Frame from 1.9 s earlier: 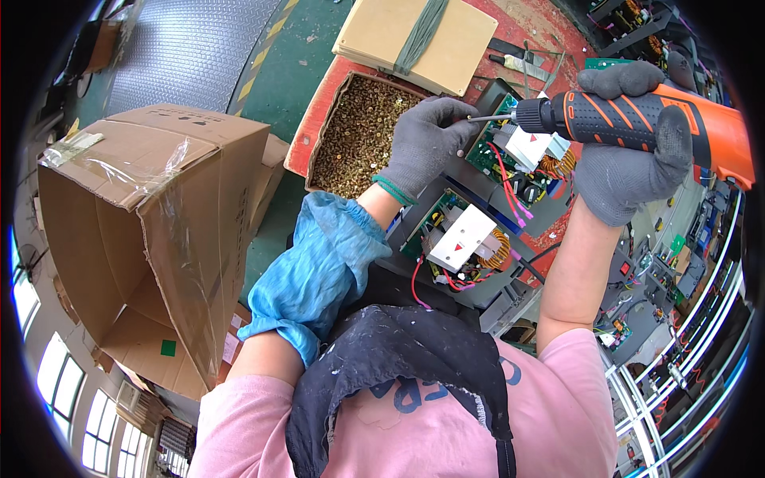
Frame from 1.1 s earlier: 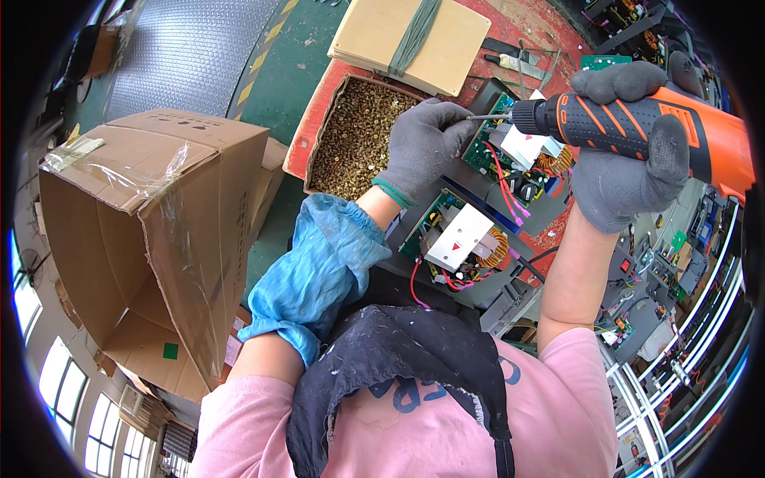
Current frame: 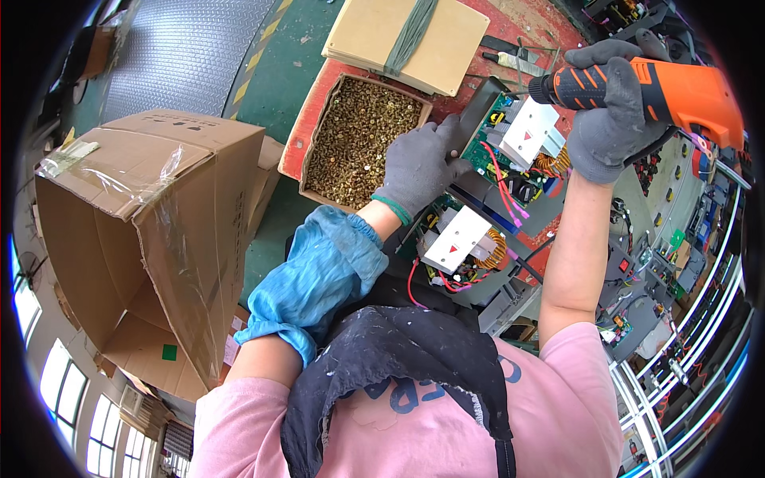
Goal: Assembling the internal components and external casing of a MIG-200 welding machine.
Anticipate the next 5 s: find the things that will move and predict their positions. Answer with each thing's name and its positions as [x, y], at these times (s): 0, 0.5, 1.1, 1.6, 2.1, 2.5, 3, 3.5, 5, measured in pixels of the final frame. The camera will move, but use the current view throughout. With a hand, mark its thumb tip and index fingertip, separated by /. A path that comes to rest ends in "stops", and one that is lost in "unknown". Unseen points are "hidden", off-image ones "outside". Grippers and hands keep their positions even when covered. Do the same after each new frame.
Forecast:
orange and black electric screwdriver: [639, 91] [640, 96] [623, 148] [637, 97] [641, 111] [642, 110] [643, 94] [681, 136] [666, 303]
left hand: [465, 168]/[452, 119] [465, 169]/[451, 121] [469, 167]/[441, 153] [468, 166]/[444, 150] [478, 164]/[471, 145] [471, 159]/[469, 147] [469, 159]/[462, 144] [444, 125]/[458, 119] [530, 146]/[501, 158]
right hand: [615, 62]/[634, 36] [597, 62]/[616, 45] [584, 104]/[640, 92] [617, 70]/[643, 58] [621, 86]/[655, 70] [625, 84]/[645, 60] [621, 82]/[621, 43] [594, 72]/[613, 36] [681, 342]/[714, 287]

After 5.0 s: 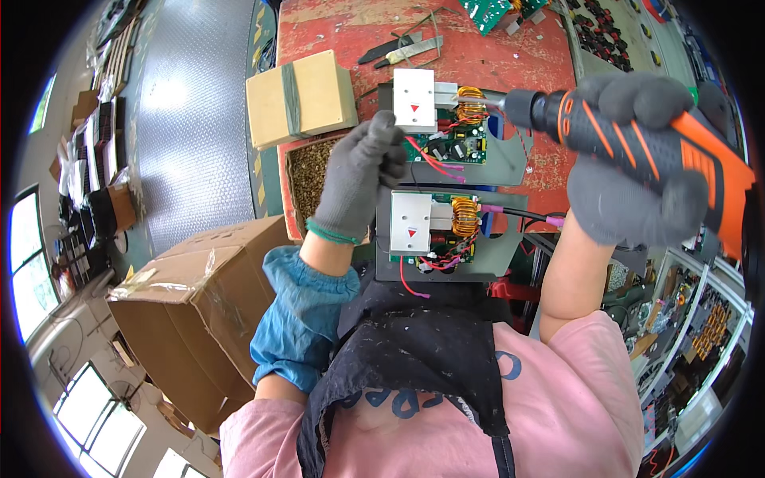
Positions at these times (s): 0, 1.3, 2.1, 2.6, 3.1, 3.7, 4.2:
orange and black electric screwdriver: [639, 141] [574, 54] [572, 106] [580, 116] stops
left hand: [388, 117]/[396, 139] [422, 122]/[401, 137] [386, 180]/[352, 148] [442, 130]/[425, 80] [437, 131]/[425, 82] [445, 163]/[440, 105] [430, 170]/[448, 117]
right hand: [686, 167]/[672, 62] [538, 42]/[541, 24] [553, 99]/[565, 103] [522, 102]/[532, 91] [526, 93]/[515, 87] [494, 197]/[503, 194] [486, 188]/[481, 183]

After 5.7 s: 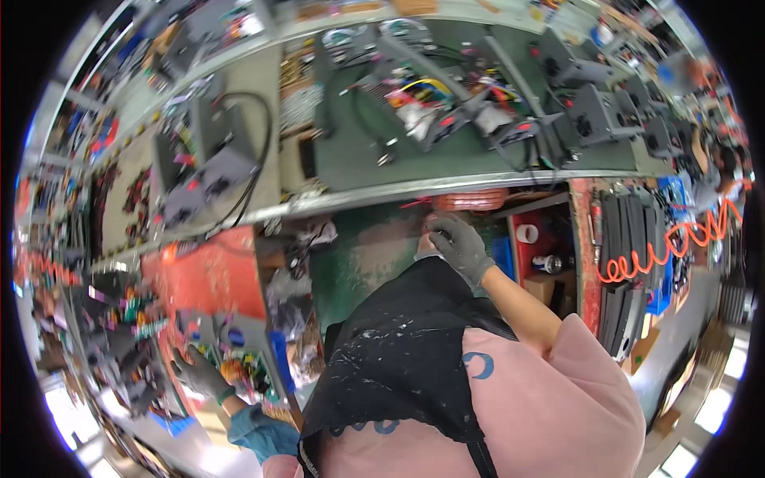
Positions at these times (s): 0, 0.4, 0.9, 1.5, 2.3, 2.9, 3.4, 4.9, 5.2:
red and silver pneumatic screwdriver: hidden hidden hidden hidden [581, 205] [536, 183] [376, 130] [418, 176] [420, 197]
left hand: [192, 344]/[176, 348] [340, 190]/[311, 182] [347, 205]/[318, 192] [358, 177]/[319, 164] [323, 175]/[319, 160] [315, 159]/[316, 151] [299, 158]/[306, 157] [305, 176]/[315, 174] [318, 176]/[326, 180]
right hand: [431, 240]/[430, 231] [540, 185]/[539, 184] [586, 225]/[594, 215] [587, 224]/[598, 227] [585, 190]/[577, 199] [524, 186]/[524, 194] [363, 133]/[380, 140] [402, 194]/[420, 180] [406, 217]/[423, 199]

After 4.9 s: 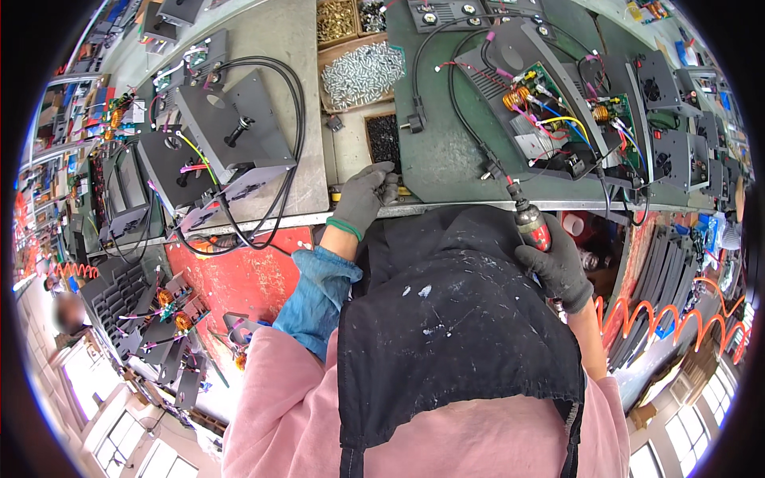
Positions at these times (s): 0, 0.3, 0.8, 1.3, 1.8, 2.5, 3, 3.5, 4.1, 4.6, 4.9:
red and silver pneumatic screwdriver: [532, 227] [526, 247] [536, 255] [529, 243] [568, 250] [642, 251] [607, 227] [600, 225] stops
left hand: [379, 172]/[390, 167] [396, 174]/[404, 177] [425, 220]/[430, 215] [435, 157]/[442, 153] [554, 145]/[555, 169] [659, 187]/[646, 193] [618, 123]/[625, 123] [619, 123]/[624, 121] [616, 127]/[620, 122] stops
right hand: [517, 252]/[528, 224] [513, 273]/[525, 243] [520, 279]/[533, 249] [513, 272]/[529, 232] [555, 276]/[568, 236] [642, 270]/[634, 245] [605, 235]/[605, 227] [596, 233]/[599, 222] [592, 234]/[595, 221] stops

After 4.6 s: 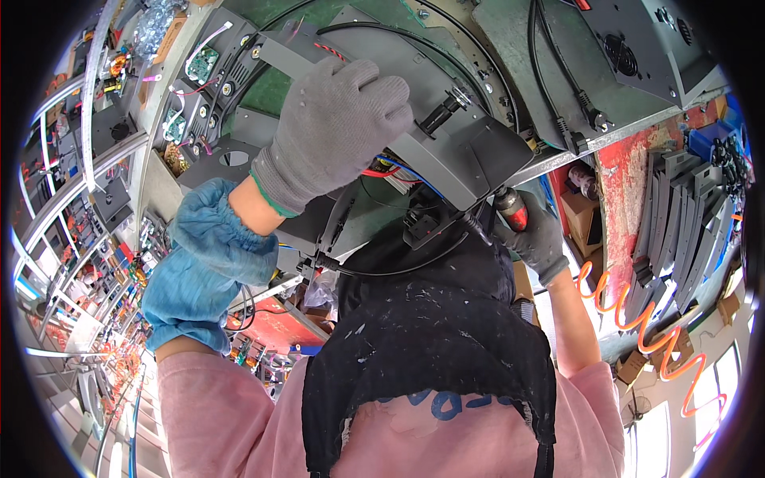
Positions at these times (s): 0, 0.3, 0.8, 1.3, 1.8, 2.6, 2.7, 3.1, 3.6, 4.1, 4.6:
red and silver pneumatic screwdriver: [510, 207] [510, 206] [510, 203] [536, 224] [457, 317] [444, 330] [456, 331] [526, 263] [525, 230] [526, 219] [492, 290]
left hand: [375, 130]/[380, 123] [381, 129]/[388, 121] [391, 131]/[389, 122] [297, 186]/[314, 154] [352, 261]/[372, 224] [380, 285]/[406, 262] [405, 284]/[432, 258] [454, 223]/[466, 174] [447, 208]/[468, 174] [449, 205]/[474, 170] [360, 246]/[383, 206]
right hand: [493, 228]/[514, 194] [499, 220]/[518, 192] [495, 216]/[516, 186] [517, 240]/[542, 216] [429, 334]/[464, 284] [424, 355]/[442, 308] [440, 356]/[450, 311] [498, 300]/[530, 244] [508, 267]/[535, 212] [516, 245]/[539, 201] [470, 314]/[506, 261]

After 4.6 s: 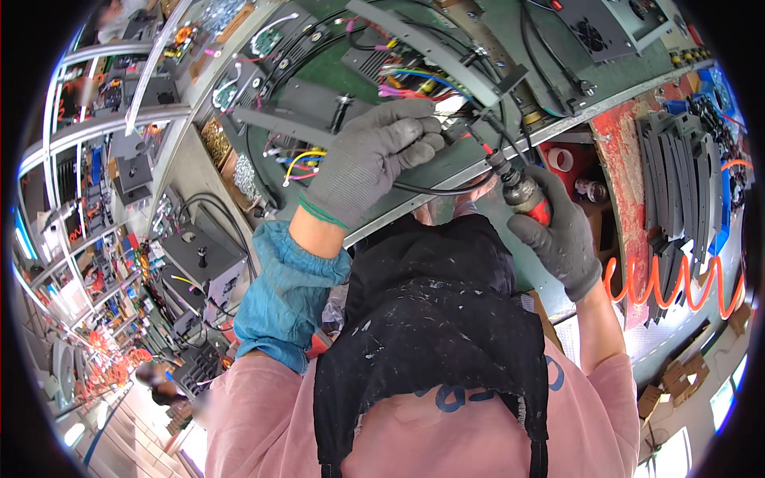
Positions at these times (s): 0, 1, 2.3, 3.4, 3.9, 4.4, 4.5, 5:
red and silver pneumatic screwdriver: [525, 197] [404, 245] [451, 186] [423, 249] [392, 257] [399, 255] [398, 254] [392, 248]
left hand: [410, 121]/[426, 108] [323, 183]/[336, 168] [310, 147]/[315, 133] [275, 190]/[293, 169] [306, 193]/[326, 178] [307, 186]/[327, 177] [305, 187]/[326, 178] [316, 182]/[329, 174]
right hand: [508, 223]/[532, 172] [390, 272]/[408, 227] [441, 212]/[453, 167] [413, 278]/[428, 232] [377, 285]/[395, 242] [385, 283]/[401, 240] [384, 282]/[400, 240] [379, 275]/[398, 235]

